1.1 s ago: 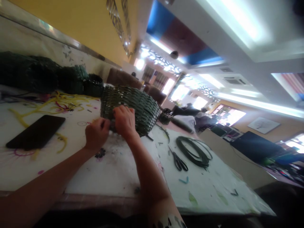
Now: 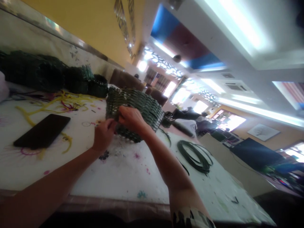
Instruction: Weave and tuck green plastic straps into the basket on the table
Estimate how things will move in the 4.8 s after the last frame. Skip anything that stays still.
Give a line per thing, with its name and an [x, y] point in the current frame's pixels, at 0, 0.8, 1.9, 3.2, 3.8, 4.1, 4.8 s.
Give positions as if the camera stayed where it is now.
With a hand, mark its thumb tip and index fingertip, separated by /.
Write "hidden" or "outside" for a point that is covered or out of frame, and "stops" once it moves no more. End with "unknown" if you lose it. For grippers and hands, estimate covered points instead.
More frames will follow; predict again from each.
left hand: [115, 122]/[116, 124] [121, 125]/[116, 116] [120, 123]/[116, 118] [120, 126]/[118, 118] [120, 126]/[118, 119] stops
right hand: [121, 115]/[120, 115] [128, 116]/[124, 116] [127, 118]/[125, 117] [128, 116]/[128, 116] [130, 121]/[127, 121] [129, 117]/[126, 115] [128, 119]/[124, 117]

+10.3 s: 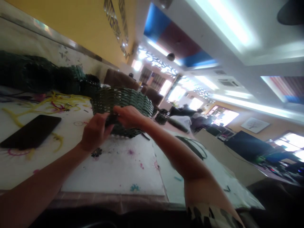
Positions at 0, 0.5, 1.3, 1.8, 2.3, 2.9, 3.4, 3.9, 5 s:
left hand: [112, 124]/[109, 115] [112, 124]/[109, 111] [111, 123]/[105, 111] [107, 121]/[99, 107] [113, 128]/[106, 112] [109, 102]/[99, 94] [105, 100]/[98, 95] unknown
right hand: [119, 116]/[116, 115] [129, 112]/[126, 108] [140, 114]/[146, 106] [142, 117]/[148, 109] [149, 118]/[150, 113] [121, 131]/[129, 111] [121, 128]/[125, 113] stops

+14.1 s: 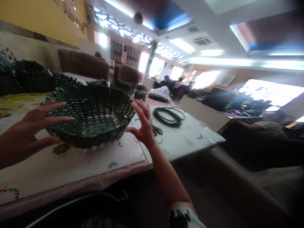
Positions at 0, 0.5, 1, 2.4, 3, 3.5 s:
large green woven basket: [90, 115] [92, 115] [79, 110] [82, 105] [79, 105] [77, 104]
right hand: [123, 126]/[130, 109] [116, 131]/[120, 125] [116, 121]/[119, 102] [124, 110]/[125, 96] [133, 113]/[131, 111] [126, 120]/[123, 117]

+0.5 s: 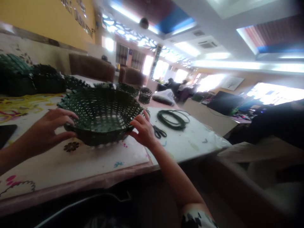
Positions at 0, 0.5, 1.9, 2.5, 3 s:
large green woven basket: [101, 115] [90, 111] [92, 106] [90, 105] [88, 105]
right hand: [122, 132]/[127, 126] [123, 122]/[127, 104] [131, 112]/[132, 99] [138, 114]/[137, 112] [131, 121]/[128, 118]

